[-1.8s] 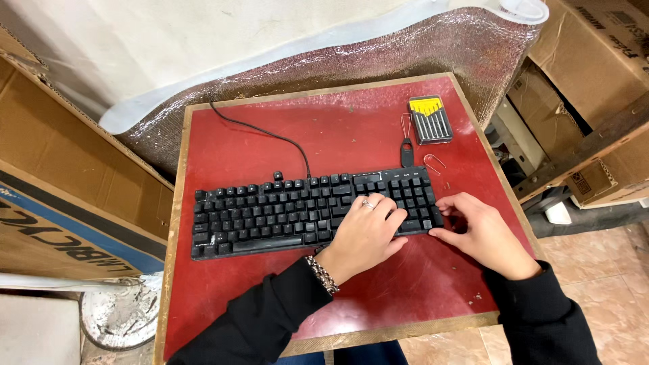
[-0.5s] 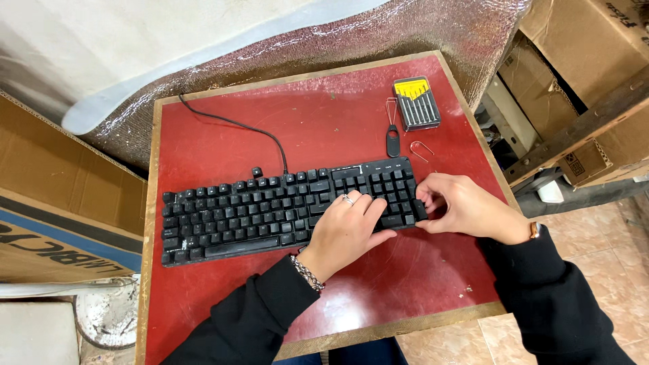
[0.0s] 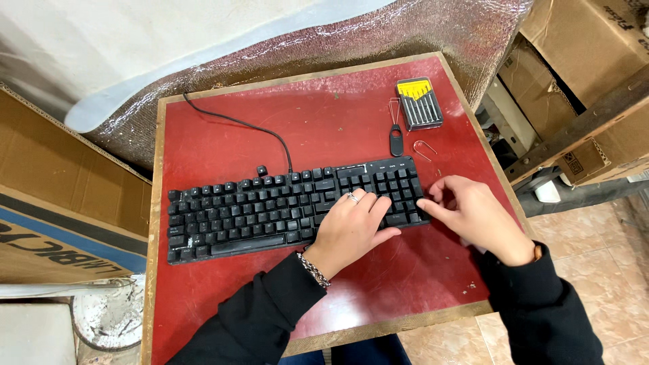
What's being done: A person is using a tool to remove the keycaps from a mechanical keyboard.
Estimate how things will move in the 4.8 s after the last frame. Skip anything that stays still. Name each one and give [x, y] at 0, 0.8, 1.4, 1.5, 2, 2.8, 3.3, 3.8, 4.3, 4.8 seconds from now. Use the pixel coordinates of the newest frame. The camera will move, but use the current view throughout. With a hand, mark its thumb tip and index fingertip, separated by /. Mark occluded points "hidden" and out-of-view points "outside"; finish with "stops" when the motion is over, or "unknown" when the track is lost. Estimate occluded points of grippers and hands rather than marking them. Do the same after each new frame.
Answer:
long black Enter keycap: [423, 209] [425, 205] [426, 204] [426, 205] [426, 206] [388, 221] [379, 243] [387, 249] [381, 242] [378, 245]
blue key switch: hidden hidden hidden hidden hidden [382, 222] [380, 240] [378, 259] [364, 231] [376, 243]
left hand: [395, 232]/[387, 206] [396, 232]/[386, 207] [397, 231]/[386, 209] [397, 232]/[386, 209] [397, 231]/[387, 209] [383, 234]/[383, 209] [376, 245]/[372, 235] [376, 261]/[365, 262] [361, 235]/[367, 228] [373, 249]/[372, 237]
right hand: [419, 213]/[429, 201] [416, 204]/[436, 220] [417, 204]/[436, 222] [417, 206]/[436, 222] [418, 205]/[437, 223] [392, 216]/[392, 244] [380, 237]/[383, 260] [382, 259]/[385, 274] [377, 251]/[386, 247] [376, 249]/[375, 238]

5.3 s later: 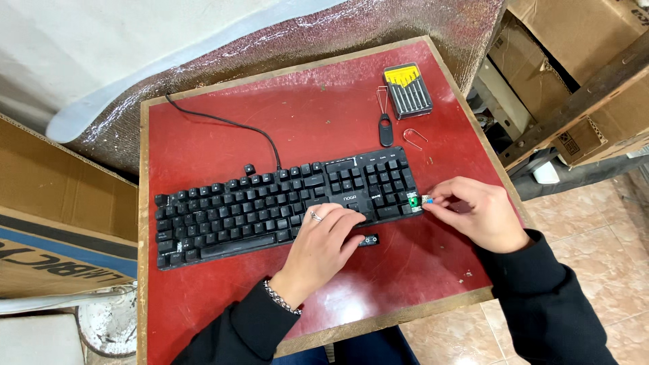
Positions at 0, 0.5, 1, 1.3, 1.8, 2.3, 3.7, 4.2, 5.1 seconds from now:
blue key switch: [427, 200] [413, 201] [414, 202] [414, 201] [414, 200] [414, 200] [412, 202] hidden hidden
left hand: [361, 232]/[363, 218] [360, 235]/[361, 218] [360, 236]/[361, 219] [360, 235]/[362, 218] [360, 235]/[362, 218] [360, 235]/[362, 218] [359, 235]/[361, 220] [385, 223]/[378, 209] [378, 184]/[379, 188]
right hand: [427, 204]/[428, 199] [418, 201]/[415, 200] [420, 201]/[413, 201] [420, 201]/[416, 199] [416, 202]/[416, 201] [418, 203]/[421, 206] [407, 179]/[419, 185] [405, 218]/[412, 206] [402, 215]/[404, 204]

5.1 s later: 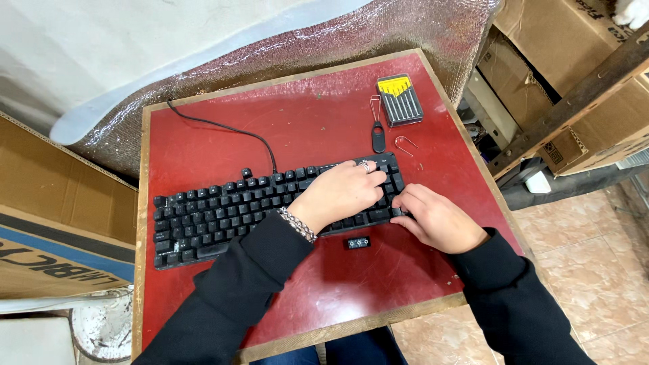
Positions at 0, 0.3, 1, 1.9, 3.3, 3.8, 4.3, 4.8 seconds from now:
left hand: [371, 190]/[371, 194] [385, 217]/[384, 211] [378, 221]/[387, 208] [378, 221]/[388, 208] [377, 218]/[365, 208] [370, 218]/[360, 209] [372, 217]/[363, 211] [372, 213]/[361, 206]
right hand: [393, 219]/[396, 209] [392, 217]/[395, 206] [391, 215]/[394, 201] [392, 212]/[392, 197] stops

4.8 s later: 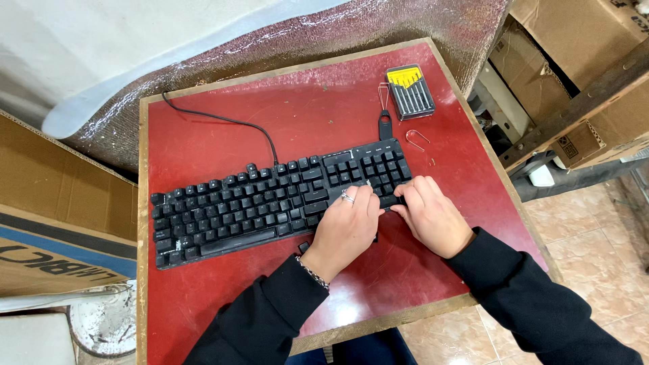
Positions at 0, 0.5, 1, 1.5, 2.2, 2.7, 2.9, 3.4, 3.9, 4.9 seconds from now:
long black Enter keycap: [373, 239] [373, 239] [373, 239] [373, 239] [373, 239] [373, 239] [371, 240] [365, 242] [360, 244] [350, 240]
wide black zero keycap: [387, 202] [387, 200] [388, 200] [387, 201] [390, 207] [391, 218] [392, 225] [400, 225] [388, 234] [380, 231]
left hand: [382, 208]/[370, 201] [383, 206]/[370, 198] [386, 209]/[370, 200] [386, 212]/[373, 203] [387, 212]/[389, 197] [381, 219]/[388, 210] [384, 225]/[391, 218] [373, 248]/[374, 236] [360, 250]/[370, 233] [366, 218]/[361, 204]
right hand: [395, 205]/[397, 193] [396, 206]/[399, 195] [395, 203]/[400, 194] [397, 204]/[397, 194] [393, 216]/[391, 203] [394, 223]/[388, 209] [391, 229]/[389, 216] [398, 230]/[397, 218] [390, 236]/[387, 225] [394, 220]/[389, 212]

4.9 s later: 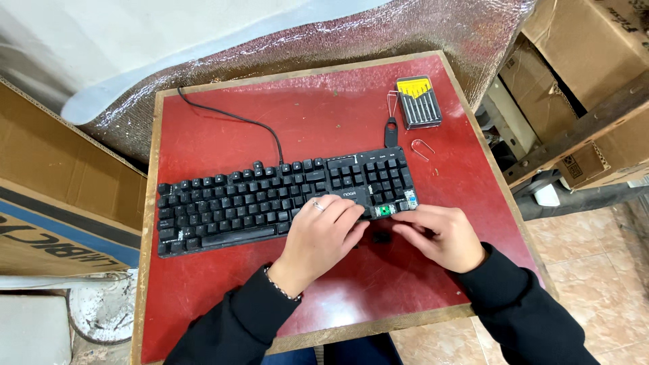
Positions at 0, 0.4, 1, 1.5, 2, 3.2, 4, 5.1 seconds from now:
small black keycap: [402, 162] [402, 162] [402, 162] [402, 162] [402, 162] [395, 230] stops
small black keycap: [391, 163] [391, 163] [391, 163] [391, 163] [391, 163] [391, 163] [392, 165] [393, 211]
left hand: [367, 223]/[363, 209] [380, 195]/[373, 181] [341, 239]/[343, 213] [342, 239]/[342, 213] [342, 237]/[343, 213] [340, 234]/[342, 214] stops
right hand: [395, 227]/[390, 220] [423, 198]/[418, 188] [412, 189]/[412, 162] [405, 166]/[399, 156] [401, 163]/[400, 160] [397, 235]/[394, 229] [391, 170]/[391, 161] [391, 211]/[387, 201]

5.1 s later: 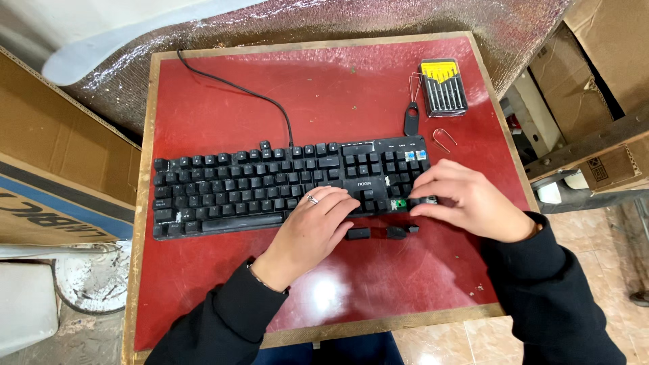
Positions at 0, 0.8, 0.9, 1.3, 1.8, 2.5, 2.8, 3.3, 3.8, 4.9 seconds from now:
small black keycap: [414, 206] [402, 218] stops
left hand: [352, 223]/[357, 205] [350, 222]/[358, 204] [350, 222]/[358, 204] [349, 222]/[358, 203] [348, 223]/[357, 203] [348, 223]/[359, 203] [348, 222]/[359, 203] [348, 222]/[359, 202] [347, 220]/[357, 202] [378, 174]/[380, 155]
right hand: [413, 206]/[409, 195] [420, 190]/[417, 184] [420, 174]/[416, 166] [390, 162]/[392, 149] [384, 162]/[393, 153] [385, 158]/[392, 151] [385, 158]/[392, 153] [390, 162]/[397, 154] [389, 160]/[393, 154] [395, 160]/[393, 150]

